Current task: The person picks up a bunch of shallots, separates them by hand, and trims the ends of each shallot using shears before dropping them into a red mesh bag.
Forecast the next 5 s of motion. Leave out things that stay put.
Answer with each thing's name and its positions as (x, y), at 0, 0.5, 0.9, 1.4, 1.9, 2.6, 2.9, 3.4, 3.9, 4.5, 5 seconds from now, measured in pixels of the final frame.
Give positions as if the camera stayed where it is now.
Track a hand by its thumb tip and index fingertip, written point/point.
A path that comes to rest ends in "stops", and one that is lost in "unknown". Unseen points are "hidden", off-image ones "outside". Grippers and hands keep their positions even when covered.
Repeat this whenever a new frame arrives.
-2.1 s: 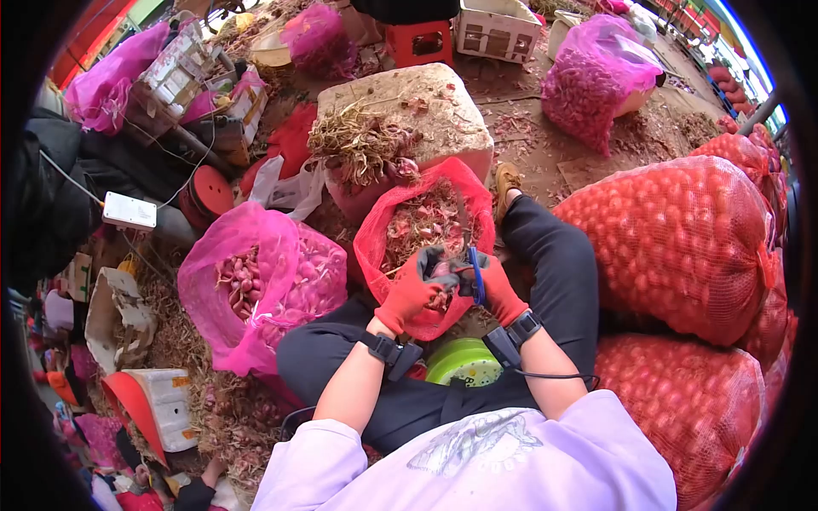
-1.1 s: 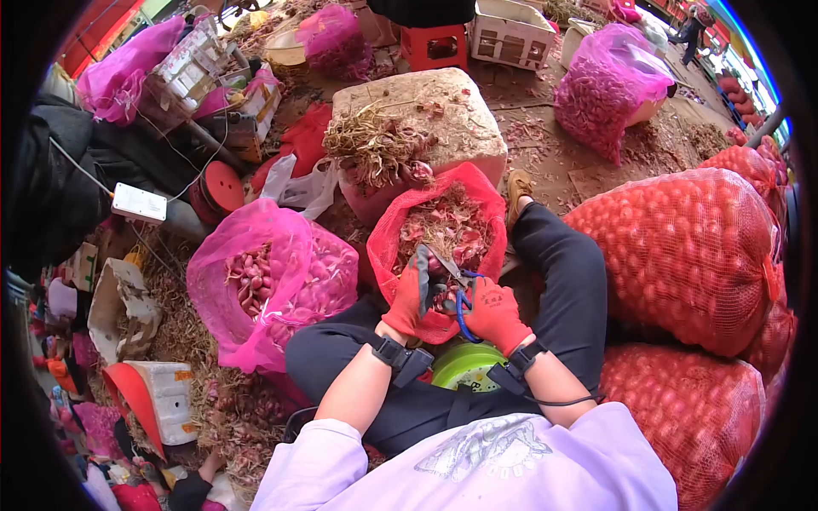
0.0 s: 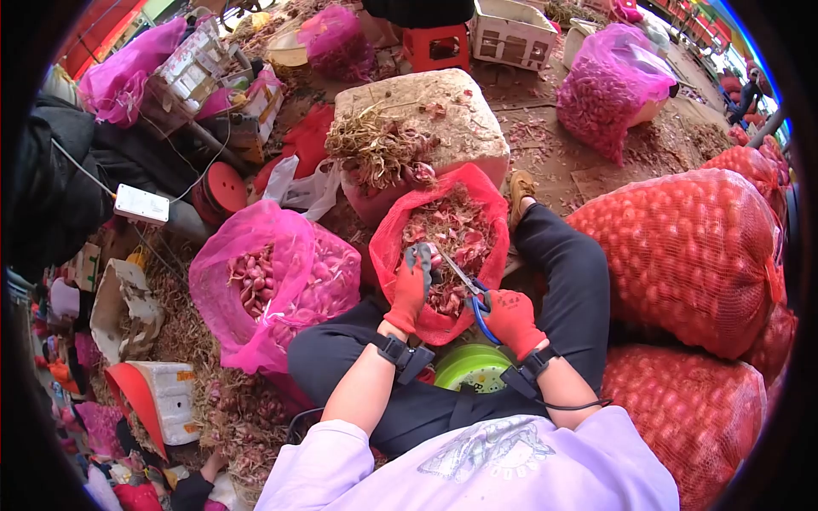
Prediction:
blue-handled shears: (473, 289) (478, 287) (471, 286) (474, 287) (481, 286) (480, 287) (493, 287) (482, 288) (480, 287) (486, 266) (455, 256)
small cluster of shallots: (428, 257) (424, 251) (429, 253) (420, 256) (424, 272) (429, 272) (438, 258) (433, 252) (430, 244) (465, 269) (438, 264)
left hand: (422, 247)/(428, 251) (411, 245)/(422, 249) (424, 247)/(428, 247) (404, 241)/(415, 258) (419, 249)/(416, 268) (420, 248)/(422, 266) (428, 245)/(438, 250) (425, 251)/(432, 241) (415, 245)/(426, 240) (452, 269)/(457, 255) (430, 256)/(439, 246)
right hand: (469, 305)/(490, 307) (468, 308)/(486, 300) (465, 304)/(488, 305) (467, 308)/(486, 299) (492, 305)/(503, 291) (485, 309)/(502, 296) (481, 305)/(484, 304) (474, 305)/(495, 303) (471, 299)/(470, 314) (477, 283)/(481, 273) (442, 262)/(436, 261)

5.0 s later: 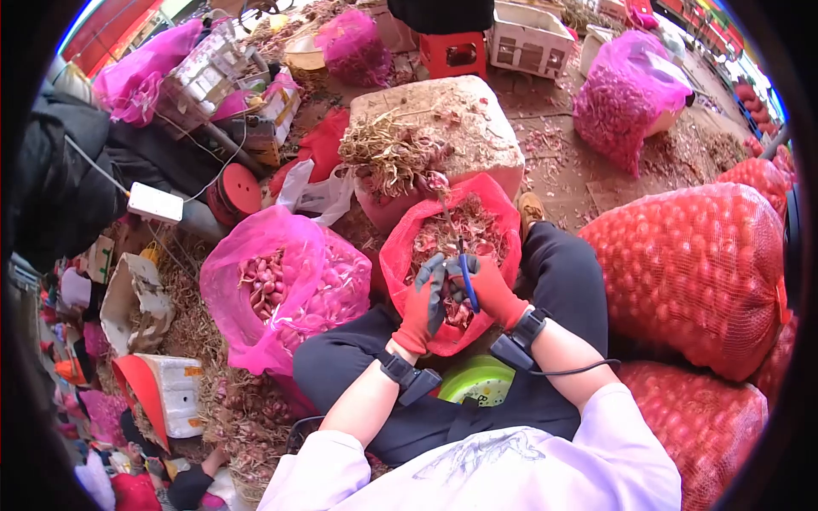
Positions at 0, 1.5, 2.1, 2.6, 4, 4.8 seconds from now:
blue-handled shears: (464, 268) (469, 248) (435, 269) (459, 245) (433, 272) (434, 257)
small cluster of shallots: (447, 276) (435, 271) (438, 283) (438, 265) (433, 285) (431, 270)
left hand: (439, 267)/(449, 258) (418, 256)/(440, 264) (439, 277)/(448, 283) (423, 262)/(430, 266) (448, 291)/(452, 281) (429, 276)/(431, 272)
right hand: (450, 274)/(446, 272) (454, 264)/(451, 251) (448, 289)/(451, 278) (456, 265)/(464, 256) (446, 289)/(447, 277) (444, 276)/(455, 258)

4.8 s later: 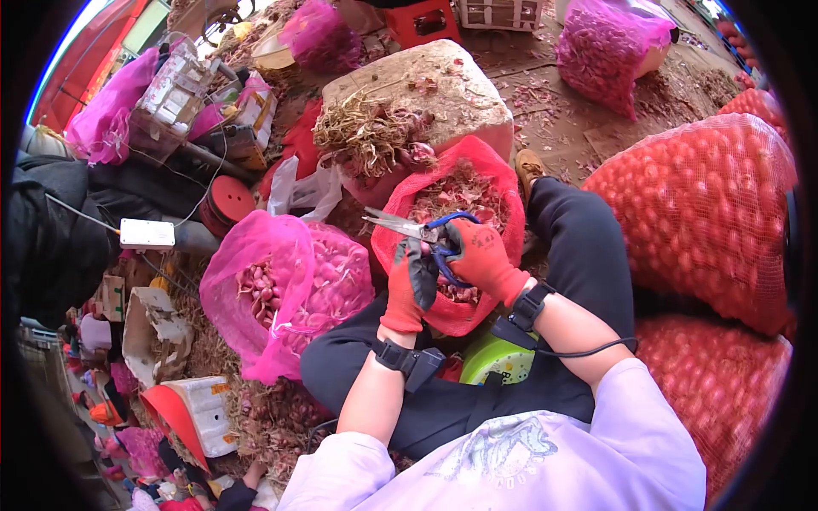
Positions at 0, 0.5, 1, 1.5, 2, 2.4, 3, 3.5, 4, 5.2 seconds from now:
blue-handled shears: (426, 234) (427, 239) (436, 228) (446, 224) (461, 215) (450, 219) (462, 215) (459, 216) (466, 217) (460, 233)
small cluster of shallots: (426, 248) (427, 254) (432, 256) (441, 253) (448, 247) (445, 258) (438, 245) (440, 247) (438, 251) (428, 242)
left hand: (424, 254)/(426, 250) (418, 243)/(427, 244) (427, 251)/(438, 237) (441, 256)/(444, 237) (436, 244)/(447, 236) (438, 253)/(450, 251) (432, 255)/(429, 236) (442, 258)/(436, 238) (428, 240)/(437, 239) (414, 235)/(425, 222)
right hand: (439, 252)/(449, 231) (438, 258)/(445, 237) (440, 260)/(437, 242) (447, 253)/(448, 242) (454, 241)/(449, 230) (449, 253)/(445, 242) (449, 242)/(449, 235) (448, 244)/(450, 233) (455, 243)/(454, 237) (451, 250)/(456, 255)

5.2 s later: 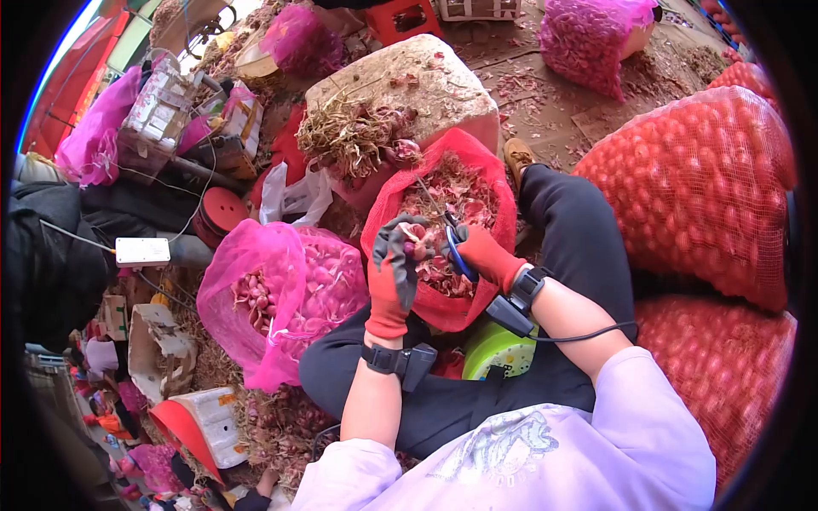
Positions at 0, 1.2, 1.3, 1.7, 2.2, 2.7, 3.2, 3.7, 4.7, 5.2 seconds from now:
blue-handled shears: (449, 227) (444, 221) (461, 204) (448, 219) (446, 206) (408, 256) (419, 248) (427, 214) (458, 206) (429, 234)
small cluster of shallots: (414, 239) (414, 248) (415, 247) (432, 247) (431, 245) (417, 240) (402, 235) (419, 239) (425, 237) (402, 241)
left hand: (399, 233)/(410, 219) (393, 235)/(410, 238) (393, 234)/(410, 236) (429, 244)/(431, 239) (421, 250)/(424, 239) (433, 263)/(438, 246) (380, 233)/(396, 226) (410, 236)/(421, 231) (406, 236)/(409, 220) (388, 241)/(403, 233)
right hand: (440, 245)/(446, 250) (438, 247)/(437, 241) (448, 220)/(449, 217) (439, 240)/(442, 236) (439, 232)/(442, 218) (437, 259)/(429, 243) (439, 263)/(435, 243) (427, 234)/(432, 222) (442, 225)/(431, 217) (422, 245)/(416, 229)

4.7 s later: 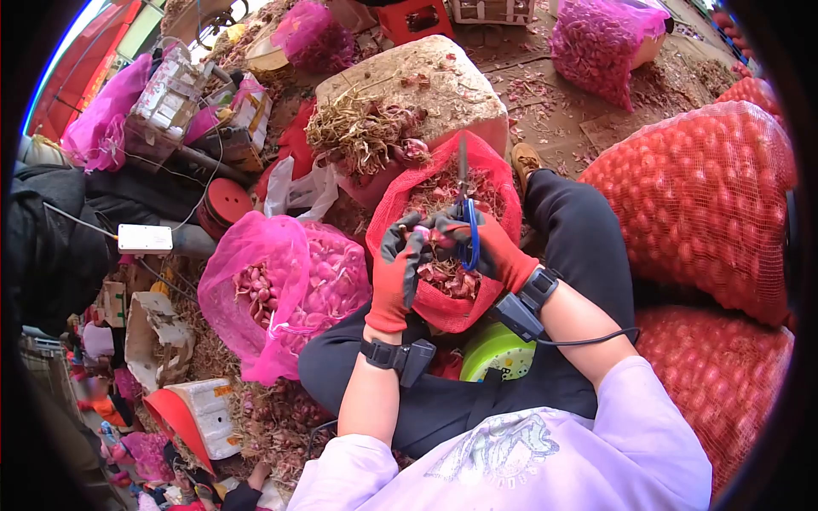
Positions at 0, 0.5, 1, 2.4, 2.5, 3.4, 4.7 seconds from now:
blue-handled shears: (465, 207) (436, 234) (428, 212) (444, 237) (445, 239) (445, 238) (451, 231)
small cluster of shallots: (431, 236) (408, 240) hidden (400, 247) (401, 246) (391, 240) (352, 253)
left hand: (413, 235)/(416, 219) (394, 239)/(409, 232) (420, 241)/(425, 226) (391, 240)/(390, 225) (387, 239)/(391, 225) (379, 232)/(382, 222) (333, 237)/(343, 225)
right hand: (449, 226)/(438, 218) (428, 244)/(423, 228) (431, 237)/(437, 221) (448, 255)/(463, 238) (446, 258)/(467, 247) (447, 258)/(470, 247) (443, 253)/(456, 248)

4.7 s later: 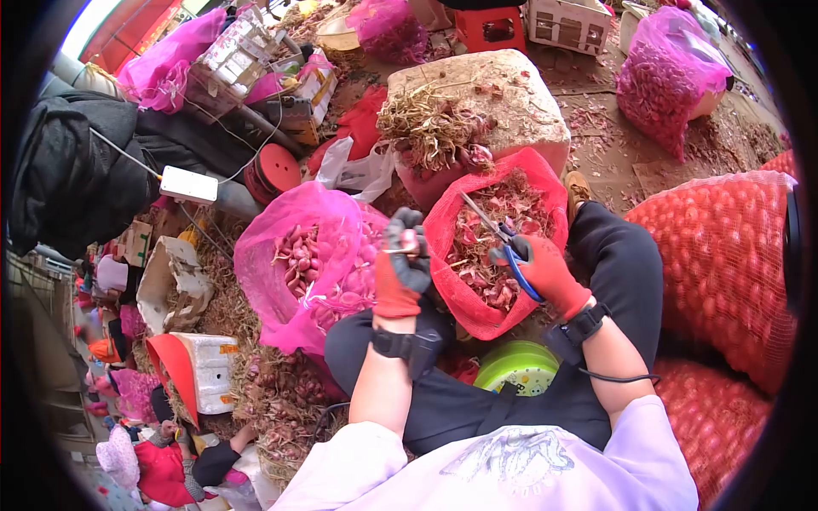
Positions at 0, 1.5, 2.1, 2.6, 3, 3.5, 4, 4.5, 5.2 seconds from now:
blue-handled shears: (506, 240) (501, 246) (512, 237) (510, 243) (508, 249) (509, 242) (512, 244) (508, 244) (518, 222)
small cluster of shallots: (408, 241) (454, 231) (446, 222) (441, 221) (447, 226) (443, 223) (447, 227) (443, 220) (476, 236)
left hand: (392, 222)/(404, 213) (457, 235)/(463, 221) (432, 221)/(437, 203) (437, 222)/(438, 203) (443, 227)/(445, 206) (444, 225)/(440, 204) (447, 227)/(444, 209) (444, 233)/(441, 209) (467, 246)/(475, 233)
right hand: (496, 259)/(507, 257) (506, 267)/(520, 245) (505, 260)/(531, 248) (518, 263)/(535, 242) (513, 266)/(529, 257) (511, 262)/(533, 245) (521, 261)/(538, 247) (500, 265)/(519, 262) (502, 243)/(495, 243)

